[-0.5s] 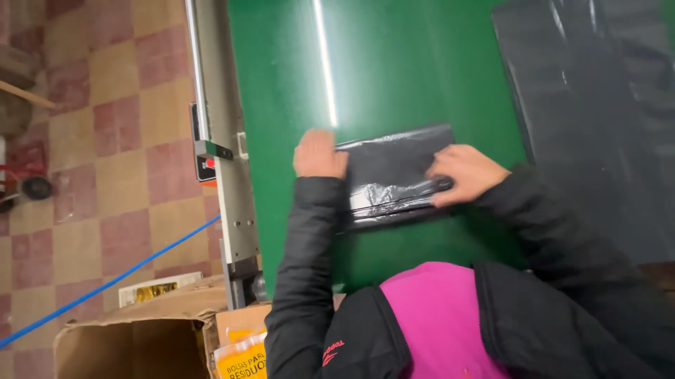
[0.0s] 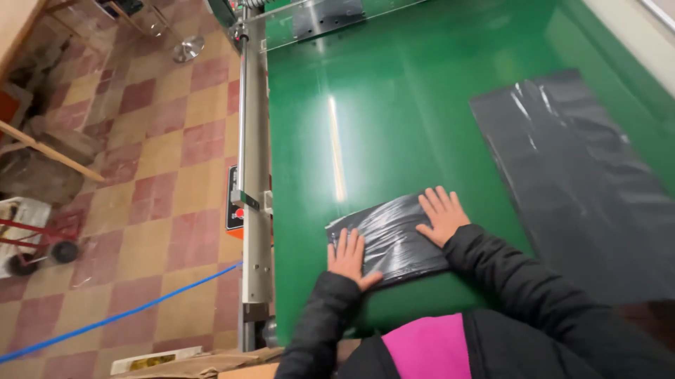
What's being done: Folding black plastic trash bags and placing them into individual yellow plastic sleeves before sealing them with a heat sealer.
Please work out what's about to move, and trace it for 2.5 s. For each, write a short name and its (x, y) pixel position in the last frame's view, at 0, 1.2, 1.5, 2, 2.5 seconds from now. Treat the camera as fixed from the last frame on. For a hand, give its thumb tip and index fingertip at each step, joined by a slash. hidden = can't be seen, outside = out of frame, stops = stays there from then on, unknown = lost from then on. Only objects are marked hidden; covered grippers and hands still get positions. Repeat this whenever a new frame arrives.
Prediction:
small folded black trash bag: (390, 240) (424, 245) (419, 240) stops
large black trash bag: (575, 189) (575, 189) (578, 186) (545, 186) (516, 187)
left hand: (380, 274)/(360, 234) (503, 300)/(513, 264) (584, 282)/(599, 275) (530, 186)/(526, 189) (491, 179)/(481, 185)
right hand: (416, 227)/(421, 193) (561, 326)/(549, 314) (594, 316)/(584, 299) (655, 212)/(661, 194) (564, 131)/(601, 114)

